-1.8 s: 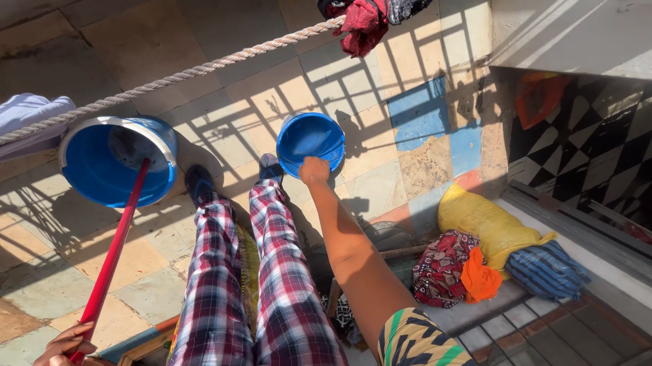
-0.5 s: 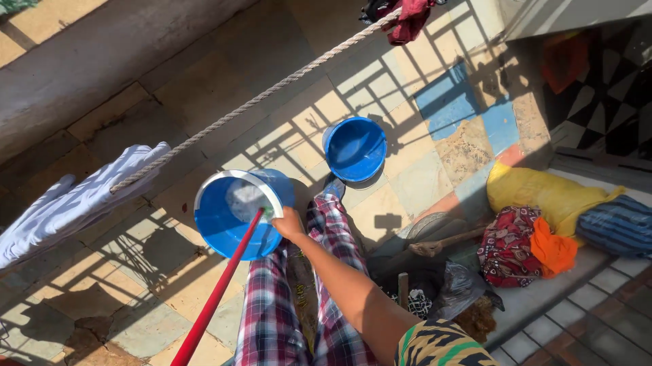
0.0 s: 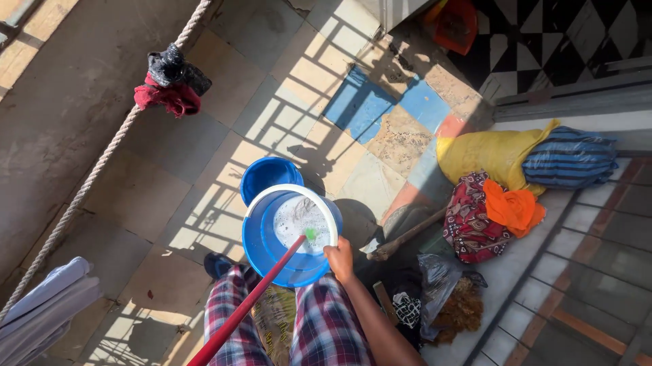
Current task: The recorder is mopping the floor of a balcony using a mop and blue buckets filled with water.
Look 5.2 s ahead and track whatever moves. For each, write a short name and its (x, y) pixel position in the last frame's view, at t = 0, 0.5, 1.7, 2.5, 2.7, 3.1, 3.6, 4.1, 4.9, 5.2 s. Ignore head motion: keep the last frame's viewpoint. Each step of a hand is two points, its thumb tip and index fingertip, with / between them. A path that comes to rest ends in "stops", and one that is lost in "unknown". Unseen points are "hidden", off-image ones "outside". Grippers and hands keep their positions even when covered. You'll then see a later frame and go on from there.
blue bucket with white handle: (291, 235) (323, 150) (334, 151) stops
string mop with red handle: hidden (289, 230) (431, 177) (469, 133) (450, 150) (424, 146) (400, 148) (400, 150) (407, 154) (402, 163)
right hand: (324, 250)/(324, 248) (341, 173)/(344, 171) (357, 175)/(357, 167) (461, 140)/(456, 138) (429, 155)/(427, 152) (477, 152)/(468, 154) (441, 142)/(434, 144) (360, 131)/(363, 138) (377, 152)/(363, 157) (372, 136)/(360, 160)

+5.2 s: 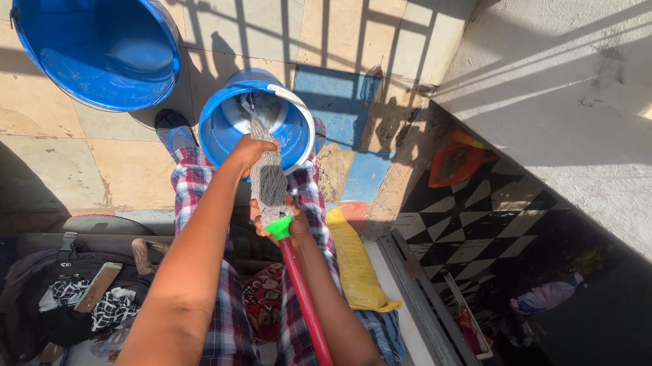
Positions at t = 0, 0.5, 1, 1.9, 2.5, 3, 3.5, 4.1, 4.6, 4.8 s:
string mop with red handle: (285, 244) (283, 236) (309, 234) (281, 238) (257, 230) (257, 241) (277, 239) (308, 255) (268, 268) (258, 264)
left hand: (275, 143)/(275, 138) (288, 150)/(282, 149) (224, 152)/(285, 135) (286, 141)/(287, 150) (283, 150)/(271, 142) (272, 149)/(264, 139) (276, 173)/(279, 173) (215, 159)/(247, 141) (286, 161)/(275, 165) (295, 153)/(281, 171)
right hand: (299, 193)/(257, 189) (277, 193)/(257, 197) (297, 191)/(292, 193) (276, 192)/(263, 182) (239, 166)/(254, 161) (237, 170)/(238, 171) (268, 190)/(252, 188) (306, 203)/(293, 219) (260, 224)/(244, 212) (243, 213)/(244, 205)

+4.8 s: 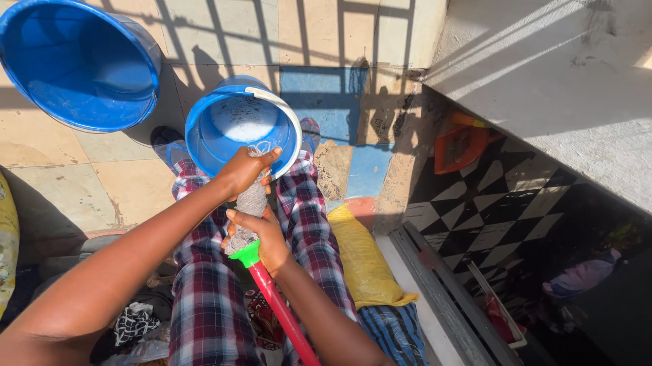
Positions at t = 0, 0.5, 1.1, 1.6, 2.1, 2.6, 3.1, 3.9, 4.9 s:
string mop with red handle: (253, 264) (245, 242) (254, 252) (261, 256) (260, 230) (266, 252) (277, 290) (237, 253) (252, 223)
left hand: (279, 150)/(268, 170) (268, 156)/(261, 153) (262, 156)/(262, 154) (265, 144)/(259, 144) (244, 127)/(244, 136) (195, 158)/(229, 138) (185, 165)/(207, 175) (264, 178)/(252, 181) (245, 125)/(237, 134)
right hand: (232, 215)/(233, 207) (226, 179)/(238, 170) (215, 183)/(219, 179) (215, 178)/(220, 181) (236, 179)/(245, 169) (253, 197)/(234, 211) (282, 239)/(248, 248) (220, 199)/(221, 196) (262, 156)/(269, 145)

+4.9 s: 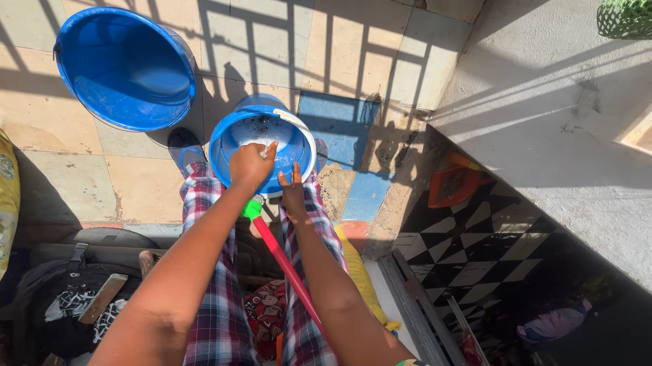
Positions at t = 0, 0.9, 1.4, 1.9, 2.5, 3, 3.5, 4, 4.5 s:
string mop with red handle: (267, 236) (315, 289) (280, 293) outside outside hidden hidden hidden hidden
left hand: (275, 145)/(264, 152) (257, 204)/(261, 201) (249, 260)/(250, 255) outside outside unknown
right hand: (280, 174)/(287, 164) (287, 275)/(305, 218) (261, 300)/(257, 260) (16, 365)/outside outside unknown

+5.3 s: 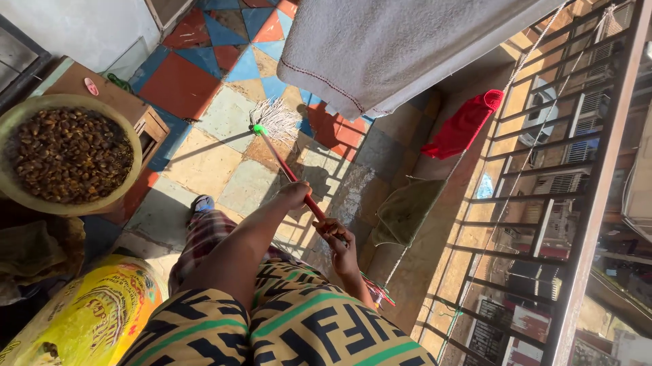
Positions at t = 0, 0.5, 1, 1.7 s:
string mop with red handle: (297, 184) (281, 141) (233, 90) outside
left hand: (307, 199)/(305, 198) (306, 180)/(304, 179) (254, 140)/(253, 139) (206, 48)/(196, 52)
right hand: (327, 236)/(328, 238) (331, 204)/(329, 203) (262, 139)/(259, 134) outside

